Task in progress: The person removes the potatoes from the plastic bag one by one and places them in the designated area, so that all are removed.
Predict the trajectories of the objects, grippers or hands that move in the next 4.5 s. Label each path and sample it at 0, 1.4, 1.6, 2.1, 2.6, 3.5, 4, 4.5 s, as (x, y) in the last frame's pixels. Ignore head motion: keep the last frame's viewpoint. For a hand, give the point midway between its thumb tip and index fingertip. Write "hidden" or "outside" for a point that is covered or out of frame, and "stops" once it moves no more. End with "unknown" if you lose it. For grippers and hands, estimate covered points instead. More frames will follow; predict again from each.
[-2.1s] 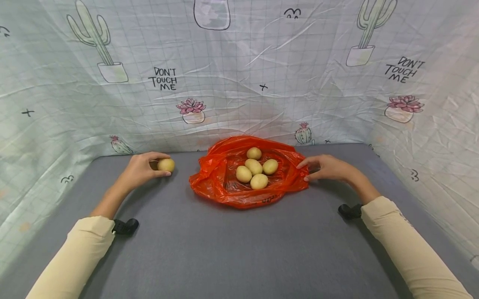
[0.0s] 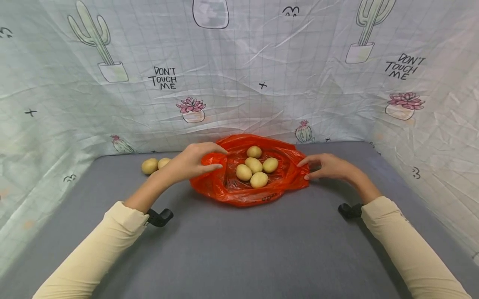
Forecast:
oval pale yellow potato: (244, 173) (244, 173) (244, 173) (244, 173) (244, 173) (242, 174) (239, 167) (223, 173)
left hand: (222, 161) (245, 169) (245, 171) (246, 173) (245, 173) (243, 175) (241, 170) (225, 176)

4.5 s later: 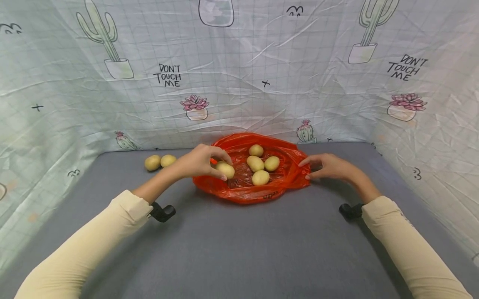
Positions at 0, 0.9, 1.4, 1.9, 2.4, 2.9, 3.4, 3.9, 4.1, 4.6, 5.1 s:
oval pale yellow potato: (225, 170) (186, 178) (182, 174) (182, 173) (180, 171) (177, 169) (175, 166) (176, 165) stops
left hand: (227, 174) (187, 181) (184, 177) (184, 175) (182, 173) (179, 171) (177, 168) (178, 166) stops

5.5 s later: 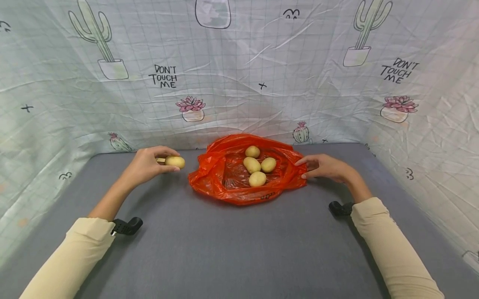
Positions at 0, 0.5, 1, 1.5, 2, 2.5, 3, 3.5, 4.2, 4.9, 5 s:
left hand: (176, 163) (179, 162) (180, 163) (182, 162) (183, 162) (183, 160) (184, 160) (186, 162) (186, 164) (199, 154) (205, 156)

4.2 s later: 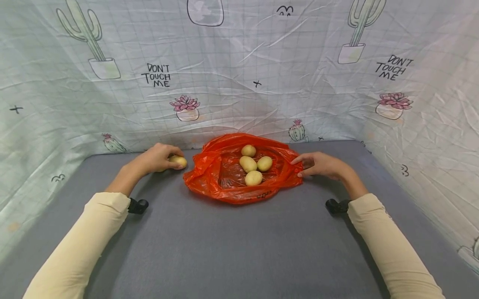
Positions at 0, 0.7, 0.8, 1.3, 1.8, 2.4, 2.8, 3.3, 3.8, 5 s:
left hand: (181, 164) (194, 154) (200, 156) (233, 171) (242, 176) (250, 176) (252, 180) (253, 180) (255, 180) (256, 183)

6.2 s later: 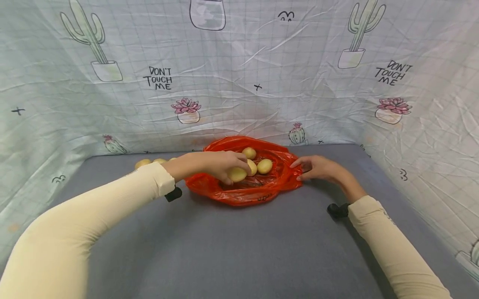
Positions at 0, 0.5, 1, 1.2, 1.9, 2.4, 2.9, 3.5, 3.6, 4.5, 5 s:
plump pale yellow potato: (237, 174) (221, 165) (204, 165) (197, 166) (170, 166) (165, 167) (161, 170) (157, 172) (156, 172) (145, 174) (140, 177)
left hand: (239, 181) (227, 169) (210, 169) (202, 170) (176, 170) (170, 172) (166, 174) (162, 177) (161, 177) (151, 177) (146, 179)

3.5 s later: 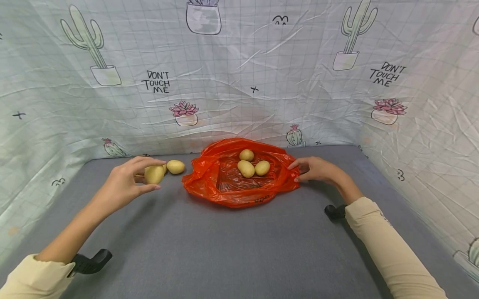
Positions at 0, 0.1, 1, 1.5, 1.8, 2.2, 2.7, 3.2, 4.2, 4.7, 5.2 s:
plump pale yellow potato: (154, 174) (154, 174) (143, 176) (138, 178) (137, 179) (135, 181) (134, 182) (129, 183) (132, 185) stops
left hand: (159, 178) (158, 178) (149, 178) (144, 180) (142, 181) (139, 181) (138, 183) (134, 184) (136, 187) stops

